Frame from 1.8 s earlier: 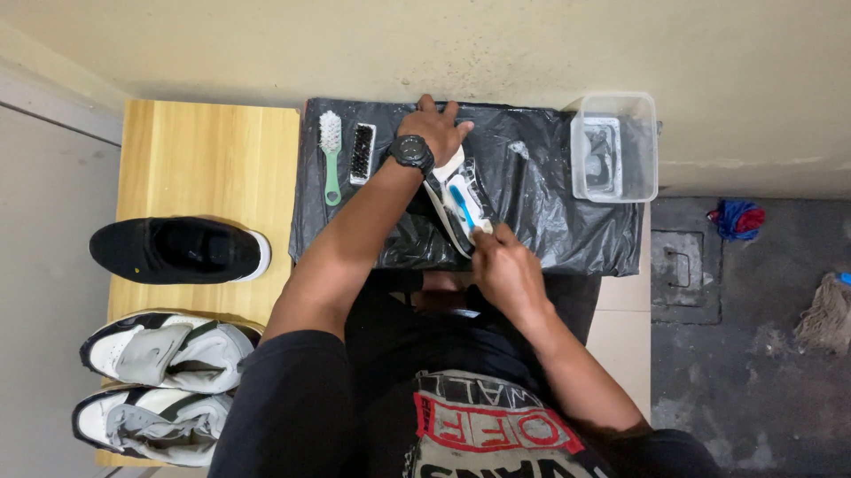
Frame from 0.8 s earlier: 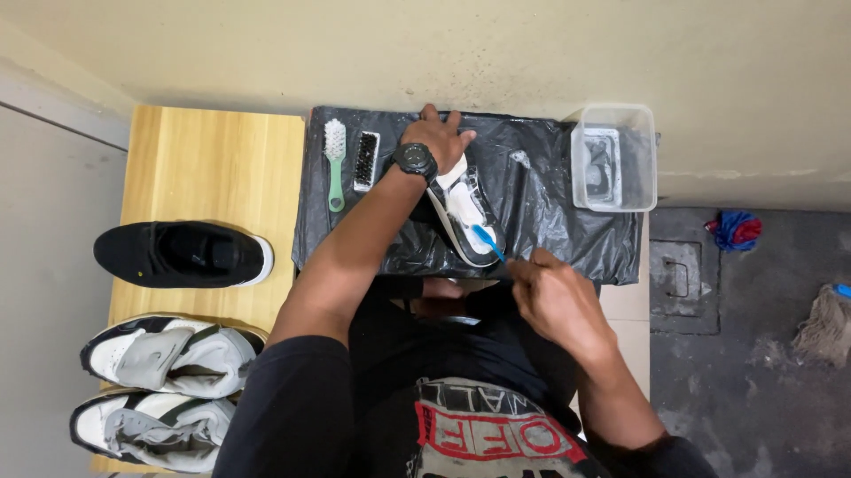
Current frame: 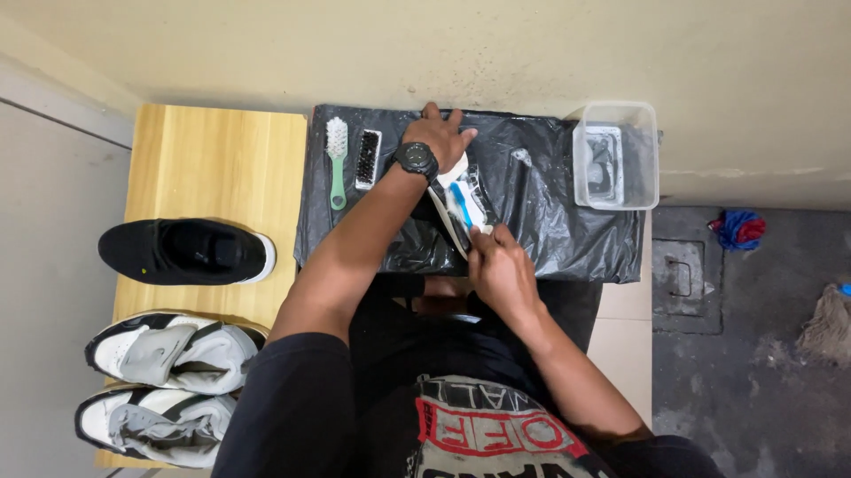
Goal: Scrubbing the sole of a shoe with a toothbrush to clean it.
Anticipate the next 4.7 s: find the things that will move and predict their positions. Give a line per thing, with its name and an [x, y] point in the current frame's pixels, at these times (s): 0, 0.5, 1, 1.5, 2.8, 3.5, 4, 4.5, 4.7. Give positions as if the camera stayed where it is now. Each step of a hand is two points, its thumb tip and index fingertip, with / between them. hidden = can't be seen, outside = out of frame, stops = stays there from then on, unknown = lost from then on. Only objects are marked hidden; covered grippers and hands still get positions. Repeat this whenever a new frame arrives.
blue toothbrush: [469, 220] [500, 255] [468, 218] [477, 237] [473, 231] [472, 229] [466, 223] [500, 261] [485, 243]
right hand: [475, 247]/[470, 233] [514, 283]/[506, 273] [473, 248]/[471, 229] [484, 266]/[479, 249] [480, 262]/[476, 245] [481, 261]/[477, 245] [475, 252]/[470, 234] [514, 290]/[504, 276] [497, 273]/[489, 257]

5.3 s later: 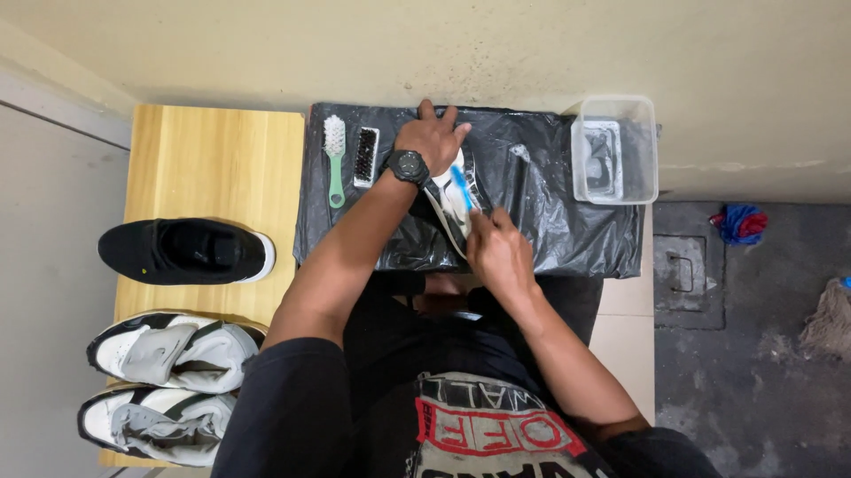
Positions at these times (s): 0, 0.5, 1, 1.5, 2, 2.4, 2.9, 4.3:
blue toothbrush: [469, 203] [489, 247] [474, 230] [465, 217] [494, 255] [476, 232] [467, 212] [463, 211]
right hand: [473, 233]/[470, 218] [502, 277]/[495, 261] [483, 257]/[476, 243] [472, 246]/[468, 226] [506, 282]/[497, 267] [485, 257]/[479, 242] [471, 239]/[469, 224] [468, 238]/[463, 223]

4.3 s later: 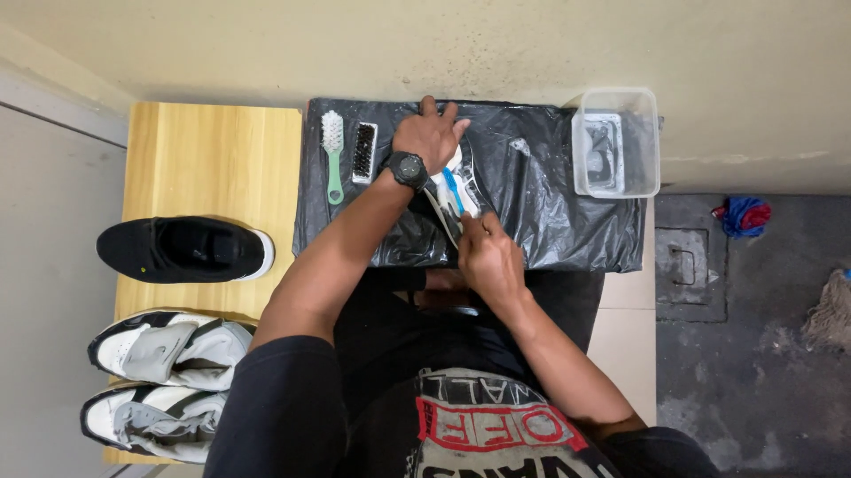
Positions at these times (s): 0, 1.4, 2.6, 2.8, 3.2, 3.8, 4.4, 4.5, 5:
blue toothbrush: [461, 207] [464, 210] [460, 204] [464, 208] [484, 233] [477, 224] [474, 245] [478, 251] [504, 276]
right hand: [466, 234]/[462, 219] [468, 235]/[465, 225] [465, 230]/[464, 218] [466, 231]/[464, 220] [495, 265]/[489, 253] [484, 253]/[479, 242] [483, 275]/[479, 258] [491, 287]/[487, 264] [522, 308]/[513, 285]

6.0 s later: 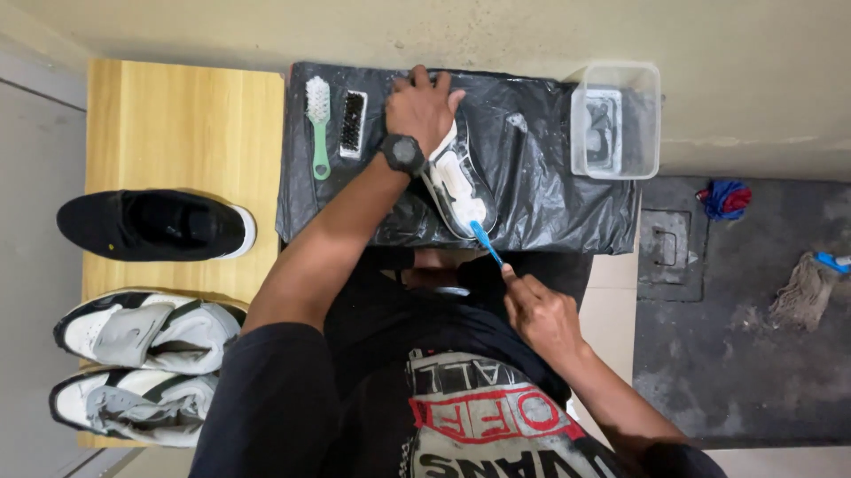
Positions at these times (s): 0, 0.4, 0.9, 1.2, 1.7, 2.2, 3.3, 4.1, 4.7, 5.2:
blue toothbrush: [496, 256] [505, 245] [497, 230] [503, 252] [500, 245] [494, 212] [492, 221] [494, 255] [475, 210] [482, 252]
left hand: [461, 96]/[437, 82] [486, 145]/[467, 97] [482, 142]/[467, 99] [484, 144]/[466, 99] [483, 145]/[465, 100] [481, 141]/[464, 104] [479, 138]/[466, 104] [477, 132]/[465, 108] stops
right hand: [512, 292]/[505, 268] [514, 278]/[511, 261] [504, 263]/[501, 247] [510, 285]/[507, 271] [508, 280]/[505, 260] [494, 238]/[492, 233] [496, 252]/[496, 242] [502, 286]/[494, 272] [477, 236]/[474, 224] [492, 285]/[488, 263]

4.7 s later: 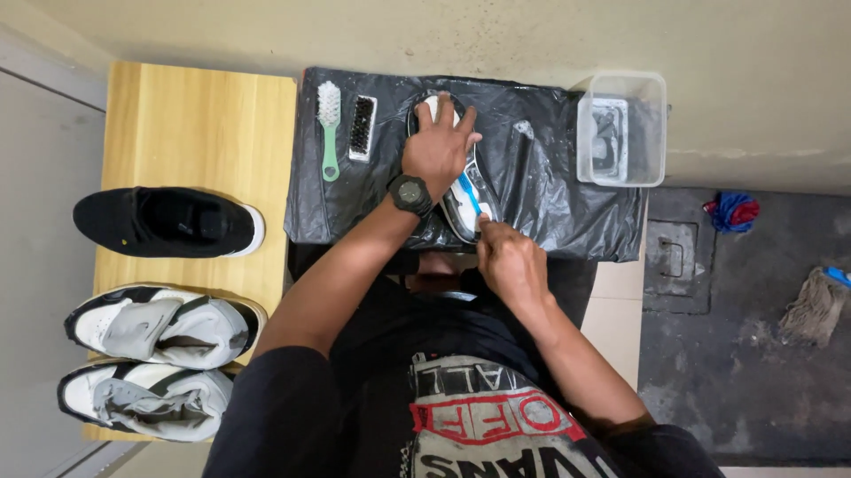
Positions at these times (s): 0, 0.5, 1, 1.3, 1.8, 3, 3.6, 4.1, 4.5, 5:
blue toothbrush: [479, 211] [486, 253] [507, 259] [478, 242] [472, 227] [473, 223] [500, 267] [475, 201] [495, 254] [520, 232]
left hand: [478, 131]/[468, 109] [477, 135]/[469, 108] [478, 136]/[470, 106] [476, 136]/[470, 106] [473, 137]/[471, 107] [449, 121]/[463, 104] [449, 123]/[457, 100] [448, 120]/[455, 103] [449, 119]/[451, 113] [467, 202]/[452, 105]
right hand: [481, 237]/[478, 225] [496, 286]/[491, 264] [515, 293]/[513, 271] [490, 276]/[483, 252] [482, 257]/[477, 239] [487, 250]/[481, 229] [518, 288]/[510, 270] [486, 226]/[492, 227] [512, 278]/[507, 257] [543, 253]/[534, 237]

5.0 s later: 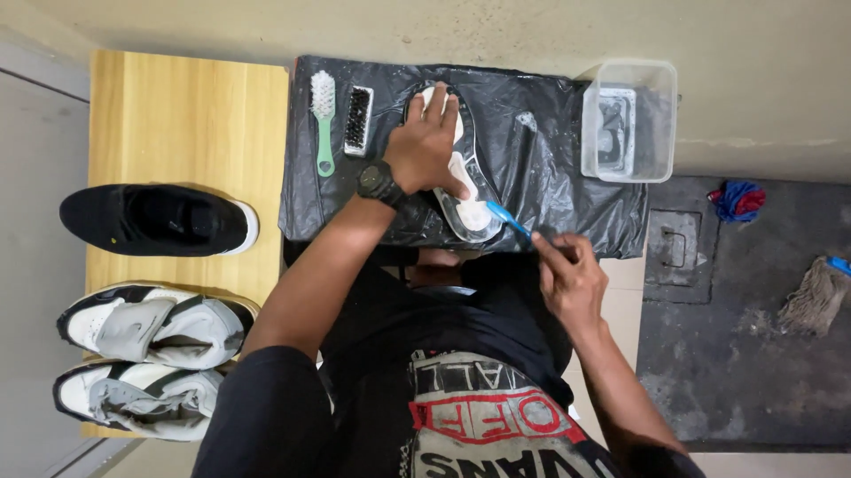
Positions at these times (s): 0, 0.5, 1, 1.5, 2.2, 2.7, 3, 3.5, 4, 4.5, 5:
blue toothbrush: [523, 230] [492, 159] [522, 234] [606, 216] [621, 123] [525, 186] [477, 203] [491, 126] [457, 164] [461, 170] [498, 128]
sneaker with white and black sole: [449, 162] [449, 162] [451, 162] [449, 166] [455, 182] stops
left hand: [468, 198]/[452, 96] [466, 196]/[452, 96] [471, 198]/[450, 101] [514, 225]/[495, 170] [476, 231]/[470, 196] [472, 221]/[451, 180] [473, 221]/[453, 194] [467, 221]/[453, 197] stops
right hand: [546, 251]/[536, 235] [515, 177]/[506, 167] [557, 259]/[532, 248] [615, 251]/[610, 230] [638, 153]/[623, 134] [546, 229]/[537, 188] [492, 223]/[478, 201] [499, 146]/[490, 132] [482, 181]/[465, 172] [484, 188]/[468, 181] [502, 139]/[496, 133]

